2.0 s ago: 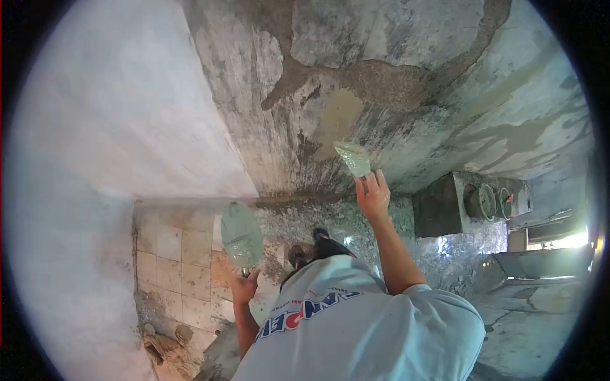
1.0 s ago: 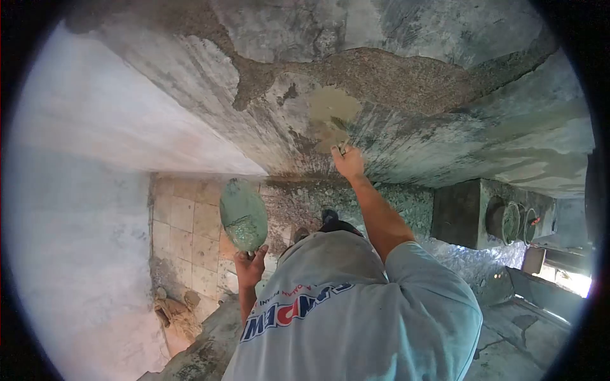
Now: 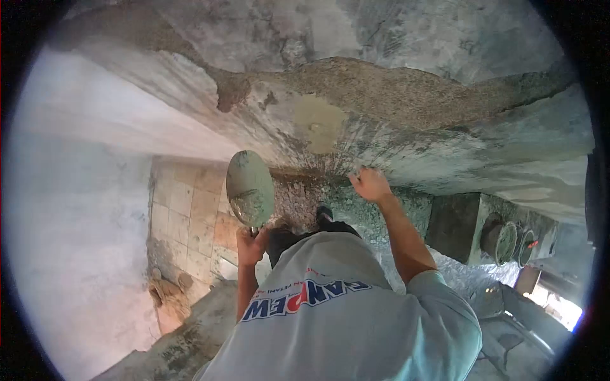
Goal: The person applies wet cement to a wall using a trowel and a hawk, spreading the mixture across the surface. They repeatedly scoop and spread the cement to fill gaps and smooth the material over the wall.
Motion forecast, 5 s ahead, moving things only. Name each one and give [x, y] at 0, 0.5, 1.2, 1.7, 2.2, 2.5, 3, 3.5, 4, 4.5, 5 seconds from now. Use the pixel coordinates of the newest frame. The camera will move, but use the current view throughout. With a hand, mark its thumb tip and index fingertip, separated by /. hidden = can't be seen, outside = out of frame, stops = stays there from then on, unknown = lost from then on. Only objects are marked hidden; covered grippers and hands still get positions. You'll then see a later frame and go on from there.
large oval trowel: [250, 190] [240, 190] [222, 196] [224, 194] [230, 195] [242, 191] [273, 192] [268, 197] [260, 199] [259, 196] [264, 188]
small pointed trowel: [349, 163] [330, 134] [375, 148] [332, 132] [374, 140] [357, 157] [323, 139] [334, 126] [376, 138] [317, 132] [362, 119]
left hand: [268, 224]/[265, 236] [260, 222]/[258, 227] [244, 226]/[241, 227] [246, 225]/[244, 226] [251, 226]/[249, 226] [259, 224]/[258, 226] [281, 226]/[280, 225] [277, 229]/[275, 232] [271, 232]/[271, 233] [269, 228]/[264, 234] [272, 223]/[268, 228]
right hand: [350, 176]/[360, 180] [338, 153]/[347, 153] [371, 173]/[378, 175] [334, 154]/[342, 156] [373, 161]/[377, 162] [353, 178]/[364, 178] [333, 155]/[348, 154] [343, 148]/[359, 149] [369, 164]/[380, 162] [323, 148]/[338, 148] [359, 146]/[370, 146]

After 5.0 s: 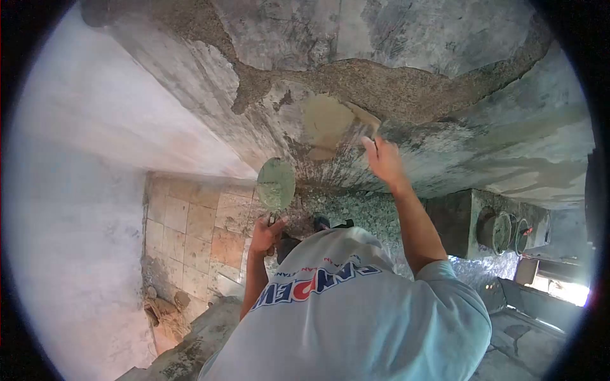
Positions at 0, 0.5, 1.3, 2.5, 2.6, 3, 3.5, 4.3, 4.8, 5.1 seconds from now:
large oval trowel: [275, 186] [274, 189] [300, 175] [316, 165] [314, 166] [292, 175] [273, 193] stops
small pointed trowel: [365, 118] [334, 141] [319, 190] [330, 141] [330, 140] [331, 140] [349, 157] [352, 148] [339, 144] [334, 145]
left hand: [285, 219]/[279, 225] [284, 221]/[278, 227] [304, 211]/[301, 209] [314, 199]/[307, 192] [313, 201]/[306, 196] [295, 210]/[293, 208] [285, 221]/[282, 226] [281, 226]/[276, 233] stops
right hand: [364, 141]/[372, 142] [348, 156]/[356, 154] [328, 206]/[337, 201] [338, 156]/[346, 158] [338, 156]/[345, 157] [348, 156]/[355, 160] [357, 170]/[362, 170] [359, 161]/[366, 162] [347, 159]/[353, 160] [341, 158]/[347, 158]

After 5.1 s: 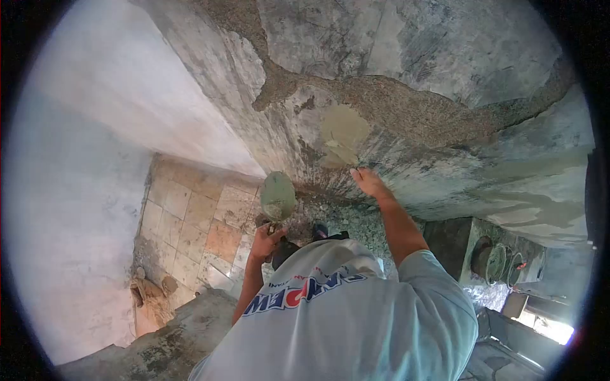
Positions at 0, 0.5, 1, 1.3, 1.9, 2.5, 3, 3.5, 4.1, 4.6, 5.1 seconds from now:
small pointed trowel: [346, 155] [368, 174] [348, 160] [341, 152] [348, 144] [360, 151] [342, 147] [354, 131] [335, 156] [340, 135] [351, 140]
right hand: [351, 169]/[357, 170] [373, 184]/[380, 185] [355, 178]/[361, 176] [348, 167]/[356, 164] [352, 159]/[360, 160] [360, 168]/[366, 169] [344, 165]/[352, 165] [357, 150]/[365, 150] [341, 173]/[348, 171] [338, 156]/[348, 157] [347, 165]/[355, 167]

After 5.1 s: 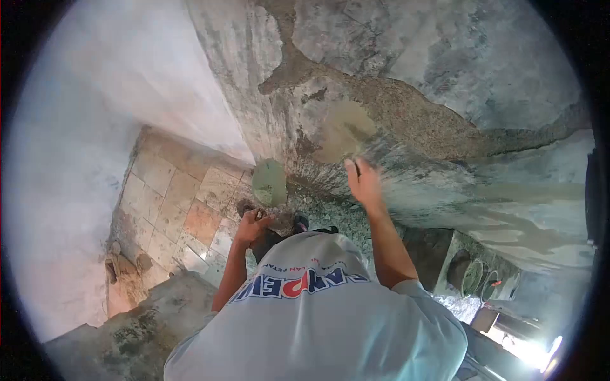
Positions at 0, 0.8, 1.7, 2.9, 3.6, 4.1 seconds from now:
large oval trowel: [269, 184] [274, 183] [261, 183] [262, 192] [261, 195] [236, 202]
small pointed trowel: [354, 138] [374, 169] [352, 130] [369, 162] [365, 148] [371, 164]
left hand: [272, 217]/[267, 221] [275, 217]/[270, 217] [267, 215]/[264, 217] [267, 223]/[260, 228] [263, 229]/[255, 235] [245, 236]/[240, 239]
right hand: [347, 162]/[353, 165] [371, 184]/[373, 187] [356, 154]/[364, 146] [373, 182]/[377, 180] [365, 168]/[372, 167] [365, 185]/[372, 182]

